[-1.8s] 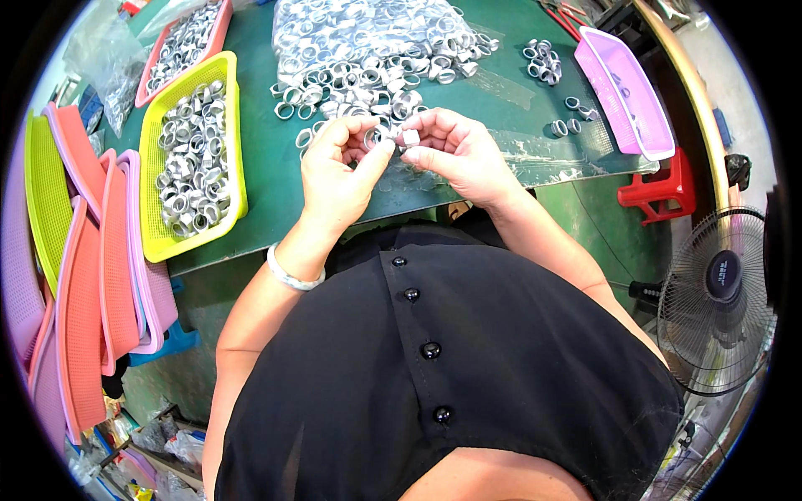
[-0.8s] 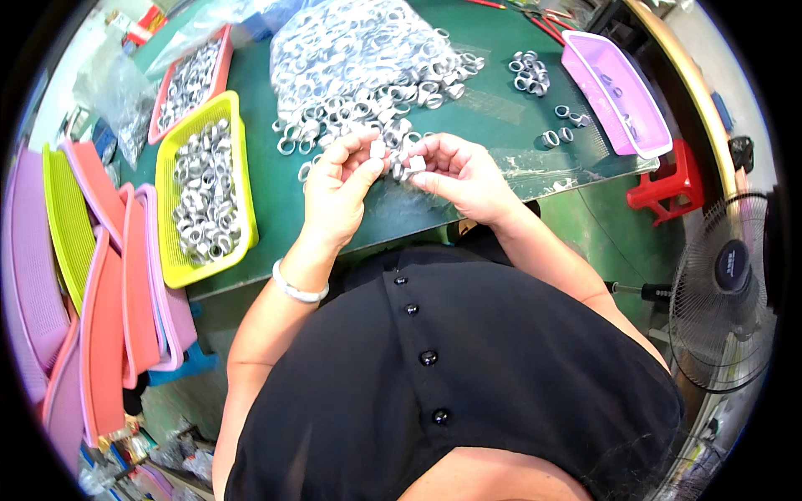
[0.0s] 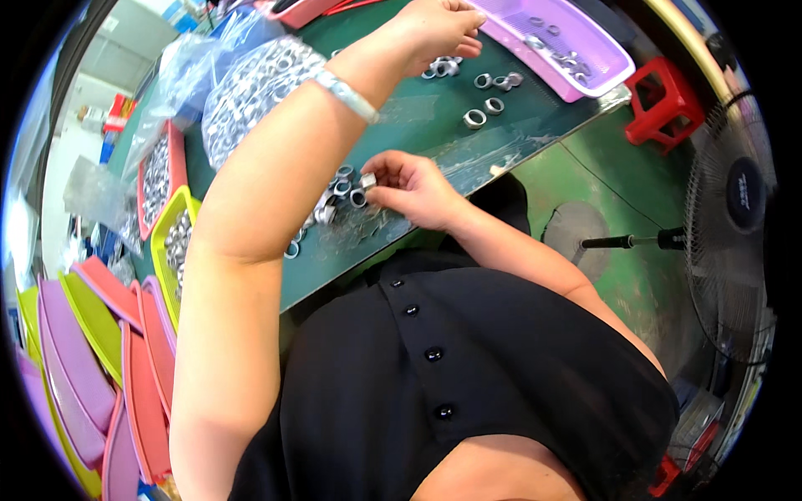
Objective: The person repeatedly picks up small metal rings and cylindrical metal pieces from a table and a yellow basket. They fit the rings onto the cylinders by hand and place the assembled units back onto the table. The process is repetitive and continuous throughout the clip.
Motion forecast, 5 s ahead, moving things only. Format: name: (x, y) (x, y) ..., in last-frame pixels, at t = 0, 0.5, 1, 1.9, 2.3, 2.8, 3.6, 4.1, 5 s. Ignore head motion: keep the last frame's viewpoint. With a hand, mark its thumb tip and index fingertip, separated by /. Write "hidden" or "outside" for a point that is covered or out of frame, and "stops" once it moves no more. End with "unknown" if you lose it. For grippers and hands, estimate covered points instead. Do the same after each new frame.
silver metal ring: (412, 164) (487, 147) (496, 160) (540, 121) (576, 54) hidden hidden hidden hidden
silver metal ring: (367, 182) (369, 176) (480, 159) (522, 117) (589, 60) (418, 138) (328, 201) (309, 236) hidden
silver metal ring: hidden hidden hidden hidden hidden (343, 189) (313, 210) (301, 240) hidden
left hand: (484, 16)/(484, 24) (367, 213)/(359, 189) (369, 205)/(360, 182) (361, 206)/(365, 183) (359, 202)/(366, 169) (344, 200)/(324, 164) (292, 206)/(311, 198) (281, 218)/(310, 218) (347, 230)/(338, 222)
right hand: (370, 195)/(362, 176) (371, 190)/(362, 169) (489, 164)/(488, 145) (534, 142)/(536, 104) (576, 61)/(580, 46) (423, 151)/(410, 128) (335, 184)/(330, 203) (332, 191)/(323, 183) (348, 206)/(346, 197)

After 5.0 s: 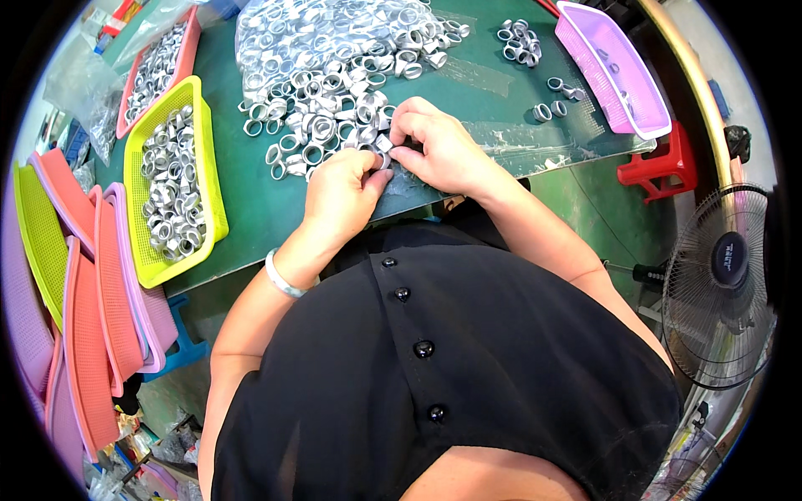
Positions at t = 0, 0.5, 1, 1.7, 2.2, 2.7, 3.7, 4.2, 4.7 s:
silver metal ring: hidden hidden (329, 177) (355, 197) hidden hidden hidden hidden hidden
silver metal ring: (382, 162) (368, 156) (366, 154) (361, 175) (159, 152) hidden hidden hidden hidden
silver metal ring: (383, 144) (388, 138) (386, 147) (368, 164) (173, 147) hidden hidden hidden hidden
silver metal ring: hidden hidden hidden hidden hidden hidden (357, 146) (360, 155) (354, 190)
silver metal ring: hidden hidden hidden hidden hidden (380, 147) (386, 142) (382, 147) (359, 171)
left hand: (385, 176)/(377, 165) (373, 166)/(375, 159) (363, 164)/(358, 142) (344, 144)/(373, 161) (172, 140)/(159, 129) (349, 159)/(348, 142) (365, 161)/(365, 129) (344, 144)/(363, 161) (346, 146)/(371, 156)
right hand: (399, 150)/(403, 140) (397, 149)/(391, 130) (394, 161)/(380, 134) (382, 149)/(369, 153) (377, 164)/(378, 149) (386, 159)/(386, 154) (397, 159)/(380, 132) (393, 147)/(380, 147) (397, 146)/(387, 130)

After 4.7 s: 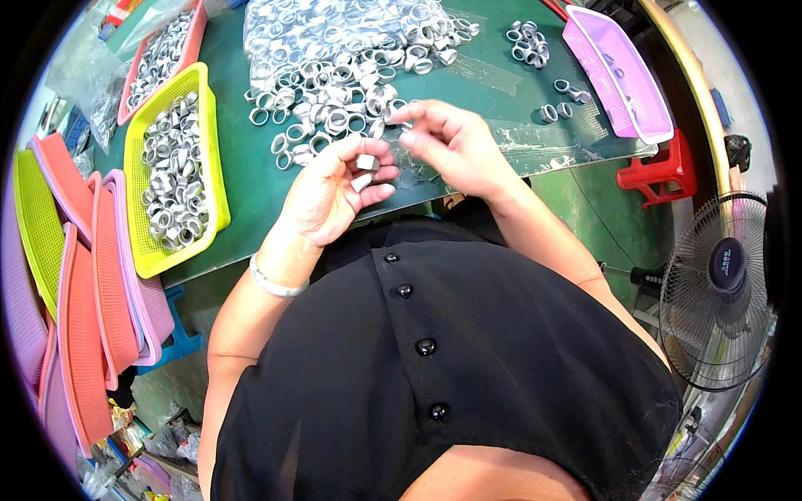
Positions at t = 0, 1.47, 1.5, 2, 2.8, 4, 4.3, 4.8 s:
silver metal ring: (362, 182) hidden hidden (373, 155) hidden hidden hidden hidden
silver metal ring: (367, 163) hidden hidden (372, 141) hidden hidden hidden hidden
silver metal ring: hidden (400, 119) (400, 120) (382, 117) (303, 131) hidden hidden hidden
silver metal ring: hidden (419, 117) (419, 118) (420, 116) (305, 115) hidden hidden hidden
left hand: (356, 137)/(380, 149) (396, 124)/(397, 98) (396, 127)/(397, 101) (364, 95)/(384, 118) (288, 95)/(307, 102) (383, 133)/(387, 131) (388, 141)/(380, 110) (376, 126)/(387, 116)
right hand: (406, 139)/(397, 124) (424, 132)/(410, 103) (424, 132)/(411, 103) (435, 110)/(419, 101) (424, 119)/(419, 101) (421, 137)/(408, 112) (420, 138)/(411, 102) (422, 125)/(409, 104)

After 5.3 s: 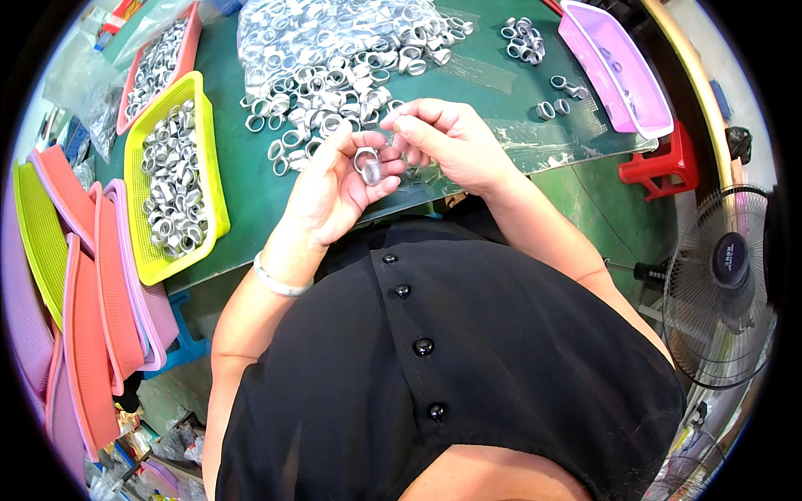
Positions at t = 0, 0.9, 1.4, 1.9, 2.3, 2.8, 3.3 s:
silver metal ring: (370, 172) (315, 149) (335, 160) (337, 162) (350, 154) (354, 153) (331, 171)
silver metal ring: (365, 158) hidden hidden hidden (358, 146) (362, 145) (337, 153)
silver metal ring: hidden (331, 123) (352, 133) (355, 130) (372, 126) (372, 127) (344, 132)
silver metal ring: hidden (372, 112) (381, 118) (384, 118) (403, 111) (431, 108) (615, 40)
left hand: (347, 124)/(382, 139) (326, 116)/(328, 111) (348, 131)/(360, 124) (348, 126)/(364, 123) (353, 117)/(365, 128) (354, 118)/(376, 120) (325, 122)/(357, 118)
right hand: (400, 127)/(387, 128) (382, 120)/(364, 103) (387, 130)/(374, 107) (394, 134)/(382, 107) (412, 129)/(403, 101) (436, 124)/(430, 97) (602, 38)/(607, 25)

